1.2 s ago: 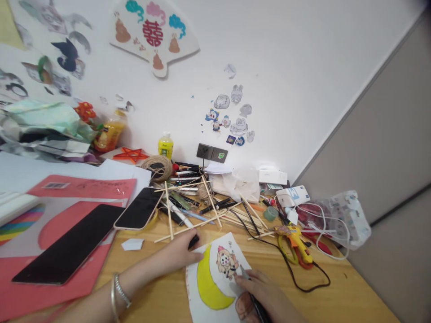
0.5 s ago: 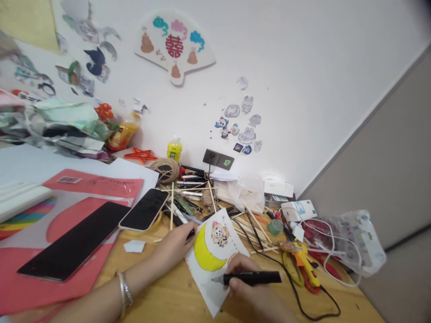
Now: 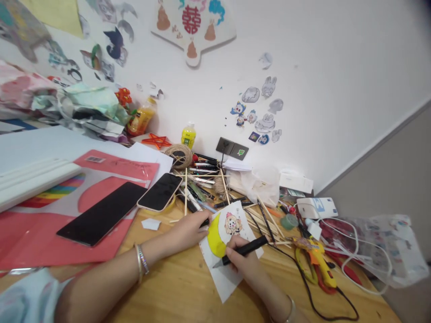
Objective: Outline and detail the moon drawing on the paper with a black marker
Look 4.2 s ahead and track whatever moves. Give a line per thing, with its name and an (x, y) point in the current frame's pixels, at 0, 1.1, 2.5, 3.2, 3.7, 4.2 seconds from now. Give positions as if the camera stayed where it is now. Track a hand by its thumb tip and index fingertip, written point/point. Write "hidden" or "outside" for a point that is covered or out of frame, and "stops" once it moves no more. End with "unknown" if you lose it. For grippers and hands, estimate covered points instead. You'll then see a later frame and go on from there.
white paper with yellow moon drawing: (229, 249) (236, 260) (236, 261) (234, 257) stops
black marker: (243, 250) (243, 255) (243, 256) (247, 262) (243, 266) (247, 274)
black marker cap: (204, 223) (212, 239) (212, 239) (209, 233) stops
left hand: (208, 230)/(211, 228) (215, 253)/(219, 245) (213, 254)/(216, 245) (208, 243)/(212, 237) (211, 246)/(212, 238) (211, 246)/(213, 238)
right hand: (223, 249)/(231, 258) (223, 254)/(229, 266) (225, 256)/(231, 266) (227, 259)/(232, 270) (224, 262)/(229, 272) (225, 264)/(229, 277)

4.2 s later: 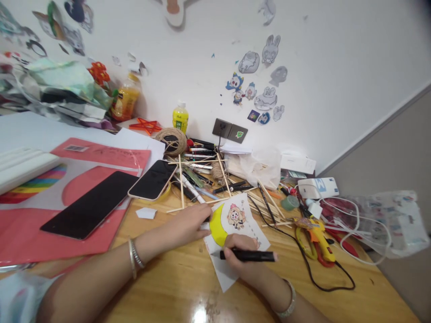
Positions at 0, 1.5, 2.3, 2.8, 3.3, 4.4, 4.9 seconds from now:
left hand: (210, 231)/(211, 223) (209, 231)/(212, 222) (207, 225)/(208, 220) (207, 224)/(208, 221) (209, 223)/(209, 221) (206, 222)/(207, 219) (207, 220)/(208, 218)
right hand: (225, 247)/(229, 259) (224, 248)/(231, 257) (222, 251)/(228, 261) (225, 254)/(229, 265) (224, 251)/(230, 262) (225, 248)/(231, 261) (221, 256)/(228, 265)

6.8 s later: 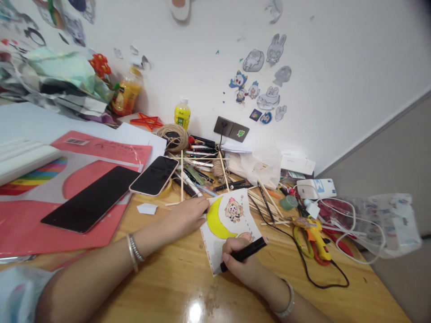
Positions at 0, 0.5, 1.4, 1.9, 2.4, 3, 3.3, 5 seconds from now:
white paper with yellow moon drawing: (230, 231) (226, 229) (226, 228) (221, 226) (221, 225) (221, 227) (221, 226) (232, 243)
black marker: (242, 254) (249, 245) (264, 214) (258, 219) (262, 220) (261, 220) (261, 220) hidden
black marker cap: (205, 211) (196, 201) (188, 192) (183, 186) (183, 184) (183, 186) (183, 187) (196, 206)
left hand: (207, 217)/(209, 215) (201, 203)/(203, 204) (193, 202)/(195, 197) (196, 191)/(189, 189) (197, 187)/(188, 187) (195, 191)/(190, 189) (194, 192)/(191, 189) (207, 206)/(206, 209)
right hand: (223, 255)/(230, 263) (230, 240)/(233, 251) (258, 203)/(257, 195) (252, 205)/(252, 198) (255, 205)/(255, 196) stops

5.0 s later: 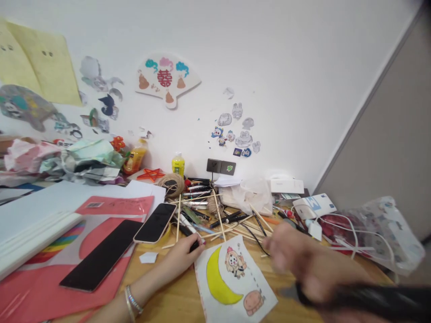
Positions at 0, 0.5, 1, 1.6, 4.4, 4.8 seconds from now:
white paper with yellow moon drawing: (232, 283) (231, 283) (233, 282) (229, 286) (242, 292) (241, 289)
black marker: hidden hidden (351, 272) (255, 247) (234, 255) (226, 254)
black marker cap: (194, 246) (194, 245) (195, 249) (191, 244) (201, 260) (200, 260)
left hand: (204, 245)/(204, 248) (205, 245)/(205, 248) (203, 258)/(205, 252) (198, 252)/(201, 246) (208, 268)/(211, 263) (204, 275)/(211, 263)

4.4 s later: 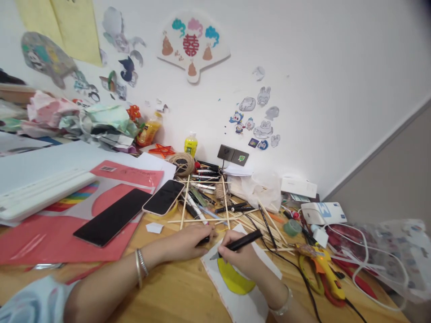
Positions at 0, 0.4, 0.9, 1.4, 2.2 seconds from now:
black marker: (239, 243) (230, 240) stops

